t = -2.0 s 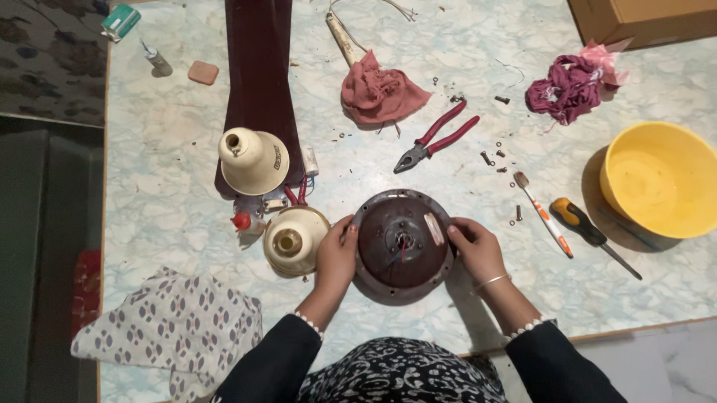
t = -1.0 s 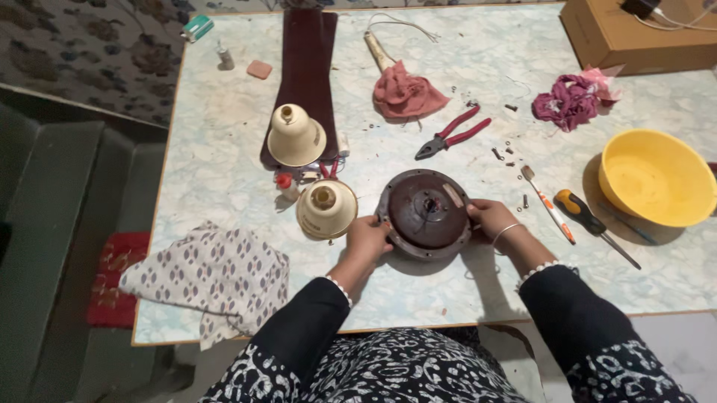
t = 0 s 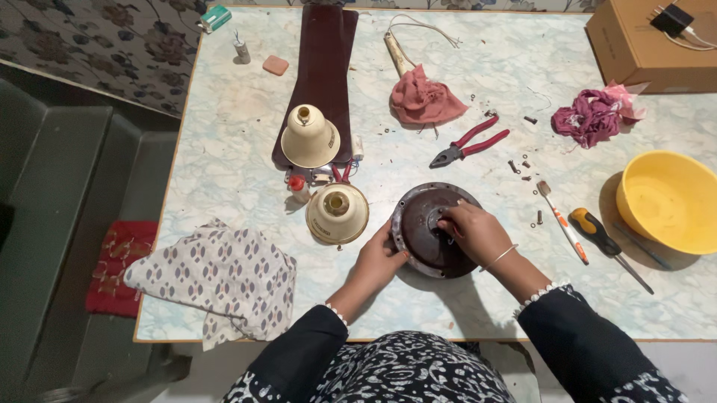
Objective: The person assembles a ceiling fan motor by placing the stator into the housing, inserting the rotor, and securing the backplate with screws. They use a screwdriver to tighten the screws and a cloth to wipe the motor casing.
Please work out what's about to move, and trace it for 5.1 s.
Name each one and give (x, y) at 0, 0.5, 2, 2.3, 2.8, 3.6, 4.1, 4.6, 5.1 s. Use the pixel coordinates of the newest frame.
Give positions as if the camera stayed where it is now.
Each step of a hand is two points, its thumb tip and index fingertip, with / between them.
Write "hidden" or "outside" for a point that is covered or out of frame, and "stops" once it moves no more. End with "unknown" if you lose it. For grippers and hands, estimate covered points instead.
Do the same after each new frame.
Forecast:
dark brown motor cover with stator and wires: (438, 229) (438, 232) (441, 232) (436, 240) (453, 242) (470, 245) (448, 246) (470, 226) (508, 235)
dark bowl-shaped motor housing with rotor ring: hidden hidden hidden hidden (449, 234) (465, 229) (457, 230) (449, 232) (483, 236)
left hand: (407, 254)/(395, 216) (394, 240)/(390, 229) (406, 200)/(410, 195) (409, 199)/(407, 204) (456, 238)/(425, 208) (474, 243)/(445, 203) (428, 220)/(420, 207) (449, 204)/(431, 197) (474, 205)/(479, 197)
right hand: (440, 223)/(444, 214) (441, 230)/(446, 221) (488, 216)/(485, 207) (474, 214)/(463, 218) (490, 231)/(486, 225) (507, 238)/(499, 237) (477, 214)/(474, 219) (485, 241)/(498, 209) (528, 219)/(518, 208)

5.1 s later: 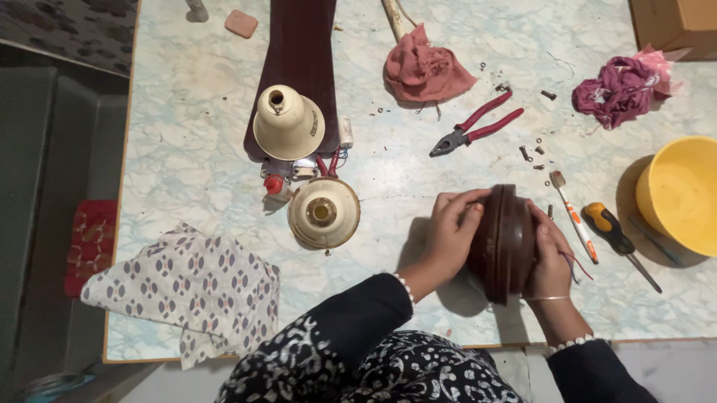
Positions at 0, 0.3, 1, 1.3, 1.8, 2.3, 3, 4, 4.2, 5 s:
dark brown motor cover with stator and wires: (515, 244) (522, 244) (527, 247) (507, 245) (455, 251) (448, 247) (450, 239) (451, 233) (453, 234) (454, 243)
dark bowl-shaped motor housing with rotor ring: (485, 244) (495, 243) (500, 246) (478, 244) hidden hidden hidden hidden hidden hidden
left hand: (477, 210)/(483, 198) (489, 208)/(478, 189) (494, 208)/(484, 189) (463, 203)/(465, 186) (403, 218)/(417, 218) (395, 225)/(399, 218) (391, 215)/(408, 204) (403, 182)/(428, 186) (400, 190)/(422, 190) (396, 220)/(411, 204)
right hand: (540, 225)/(528, 208) (546, 223)/(530, 204) (546, 221)/(528, 208) (531, 221)/(519, 209) (468, 235)/(473, 217) (443, 235)/(449, 211) (444, 233)/(445, 210) (449, 227)/(446, 209) (452, 224)/(450, 207) (463, 224)/(465, 208)

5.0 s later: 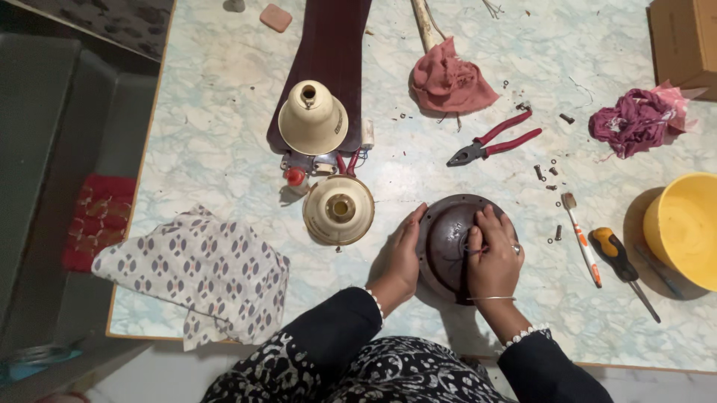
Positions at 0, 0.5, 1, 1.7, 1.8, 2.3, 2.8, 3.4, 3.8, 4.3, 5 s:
dark brown motor cover with stator and wires: (464, 247) (464, 252) (467, 255) (469, 253) (471, 253) (472, 252) (526, 246) (507, 249) (516, 256) (619, 261) (556, 250)
dark bowl-shaped motor housing with rotor ring: hidden hidden hidden hidden hidden (450, 255) (460, 249) (455, 251) (464, 250) (467, 248) (466, 245)
left hand: (412, 219)/(425, 206) (411, 241)/(415, 222) (424, 242)/(421, 214) (419, 233)/(422, 215) (417, 229)/(423, 215) (415, 224)/(429, 219) (414, 235)/(421, 221) (411, 257)/(407, 241) (415, 239)/(415, 229) stops
right hand: (474, 230)/(477, 215) (472, 233)/(476, 218) (474, 256)/(493, 248) (474, 240)/(491, 261) (476, 240)/(492, 261) (484, 240)/(504, 261) (563, 235)/(567, 257) (534, 235)/(545, 257) (551, 243)/(548, 265) (676, 272)/(665, 291) (598, 245)/(593, 270)

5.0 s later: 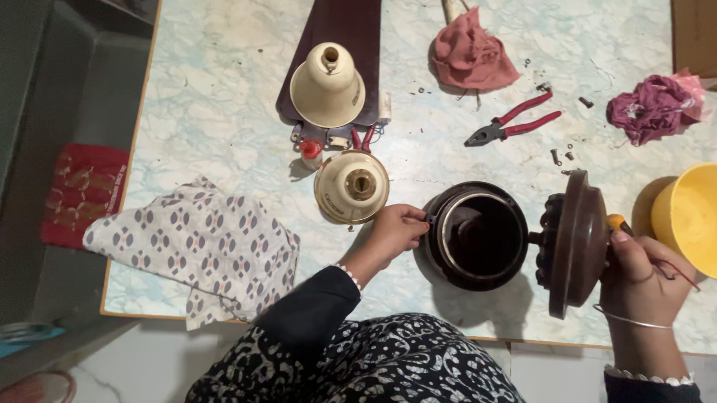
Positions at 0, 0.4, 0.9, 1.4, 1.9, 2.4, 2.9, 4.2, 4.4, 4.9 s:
dark brown motor cover with stator and wires: (576, 244) (542, 243) (519, 257) (521, 265) (515, 268) (517, 252) (499, 244) (480, 236) stops
left hand: (427, 225)/(425, 218) (426, 226)/(425, 219) (453, 211)/(481, 222) (468, 231)/(490, 232) (448, 215)/(486, 230) (401, 215)/(410, 214) (420, 224)/(422, 220) stops
right hand: (620, 240)/(614, 265) (583, 233)/(577, 258) (546, 244)/(561, 262) (532, 261)/(562, 283) (529, 261)/(558, 281) (539, 240)/(561, 253) (517, 232)/(542, 247) (486, 227)/(508, 241) (483, 227)/(504, 242) (481, 233)/(503, 244)

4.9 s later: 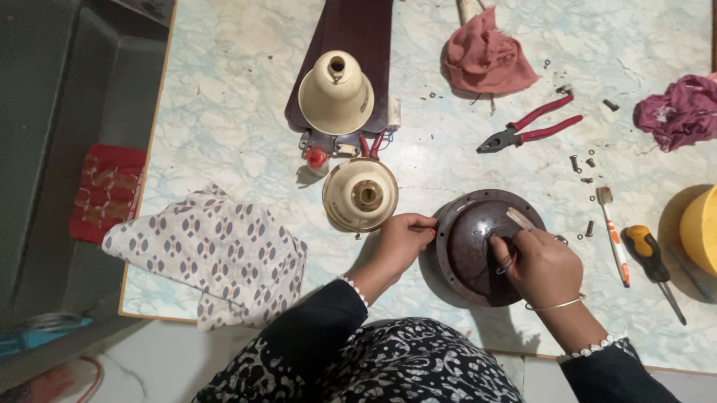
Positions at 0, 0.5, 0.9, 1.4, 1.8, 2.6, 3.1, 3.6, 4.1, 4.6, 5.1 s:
small dark metal screw: (575, 163) (575, 163) (575, 163) (575, 163) (575, 163) (564, 158) (468, 199) (460, 205) (456, 206) (460, 206) (465, 206)
left hand: (434, 233)/(437, 223) (428, 234)/(432, 222) (431, 236)/(433, 221) (434, 237)/(435, 219) (444, 235)/(434, 216) (455, 212)/(454, 200) (460, 209)/(463, 207) (455, 215)/(458, 207) (450, 216)/(446, 203) (450, 213)/(455, 207) (455, 217)/(455, 202)
right hand: (496, 241)/(519, 253) (472, 260)/(490, 223) (473, 254)/(490, 225) (488, 242)/(494, 223) (491, 241)/(497, 222) (556, 164)/(561, 158) (479, 200)/(473, 195) (470, 214)/(465, 208) (464, 208)/(461, 190) (458, 199)/(457, 195) (477, 203)/(473, 195)

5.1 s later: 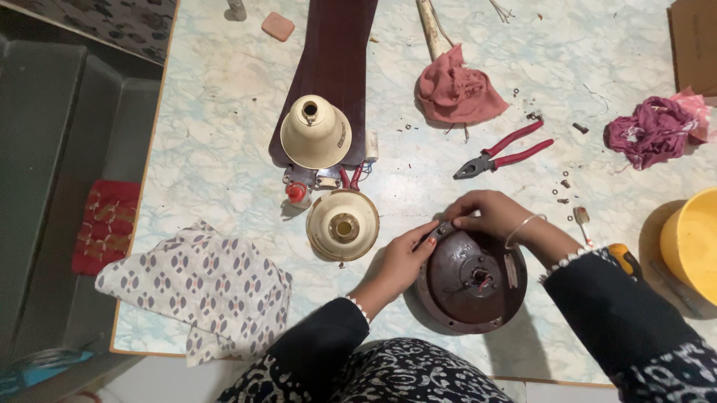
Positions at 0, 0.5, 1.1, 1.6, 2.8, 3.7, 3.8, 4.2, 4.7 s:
right hand: (457, 225)/(452, 218) (455, 224)/(458, 220) (441, 235)/(444, 223) (436, 235)/(441, 222) (441, 238)/(441, 239) (448, 228)/(455, 228) (451, 238)/(457, 232) stops

